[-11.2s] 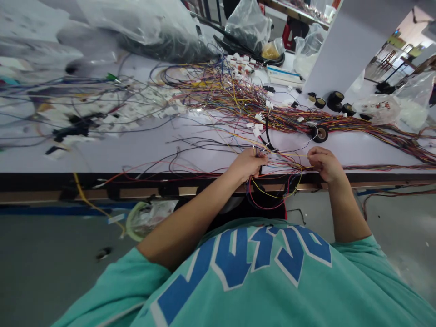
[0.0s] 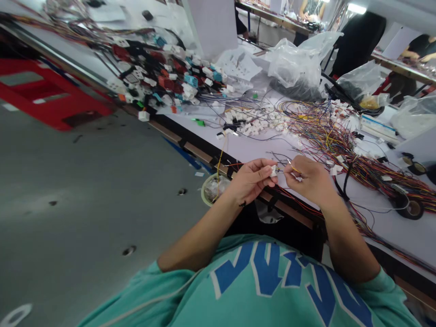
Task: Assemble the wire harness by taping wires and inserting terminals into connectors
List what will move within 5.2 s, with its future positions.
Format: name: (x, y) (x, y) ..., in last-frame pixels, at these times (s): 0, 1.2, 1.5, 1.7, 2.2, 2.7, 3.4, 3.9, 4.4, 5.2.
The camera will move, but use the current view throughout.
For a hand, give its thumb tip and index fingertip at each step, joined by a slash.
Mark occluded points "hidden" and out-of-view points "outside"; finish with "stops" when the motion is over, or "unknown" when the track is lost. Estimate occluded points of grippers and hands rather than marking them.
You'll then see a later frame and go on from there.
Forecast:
bunch of thin colored wires: (295, 173) (290, 175) (286, 177) (288, 175) (294, 173) (293, 172) (296, 171) (294, 170) (293, 171) (292, 175)
small white plastic connector: (274, 171) (273, 174) (272, 176) (273, 177) (268, 178) (272, 177) (270, 172) stops
left hand: (277, 170)/(275, 167) (278, 169)/(276, 171) (280, 173)/(274, 173) (280, 174)/(275, 172) (279, 174)/(276, 173) (282, 170)/(278, 171) (279, 176)/(276, 170) (279, 178)/(276, 170) (279, 175)/(276, 168) (281, 174)/(278, 178)
right hand: (288, 172)/(289, 180) (281, 177)/(282, 182) (279, 179)/(282, 185) (281, 180)/(282, 184) (282, 168)/(279, 174) (283, 171)/(282, 175) (288, 174)/(290, 178) (281, 172)/(283, 176) (279, 173)/(280, 176) (291, 165)/(288, 165)

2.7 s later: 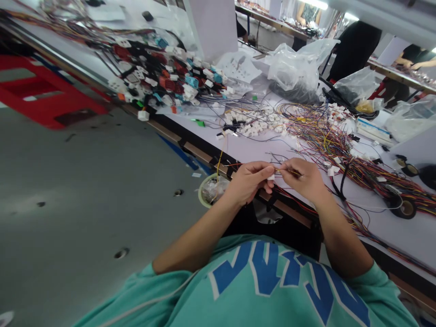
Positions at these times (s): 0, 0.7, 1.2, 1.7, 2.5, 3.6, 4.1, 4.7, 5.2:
small white plastic connector: (271, 176) (270, 171) stops
left hand: (281, 169)/(277, 171) (278, 175)/(276, 170) (278, 177)/(275, 169) (278, 175)/(275, 168) (280, 174)/(277, 178) (276, 170)/(278, 162) stops
right hand: (282, 170)/(281, 175) (287, 174)/(288, 178) (280, 172)/(282, 176) (278, 172)/(279, 176) (290, 165)/(286, 165) (289, 174)/(292, 180) (286, 173)/(290, 179) (280, 172)/(282, 179) (279, 172)/(282, 179)

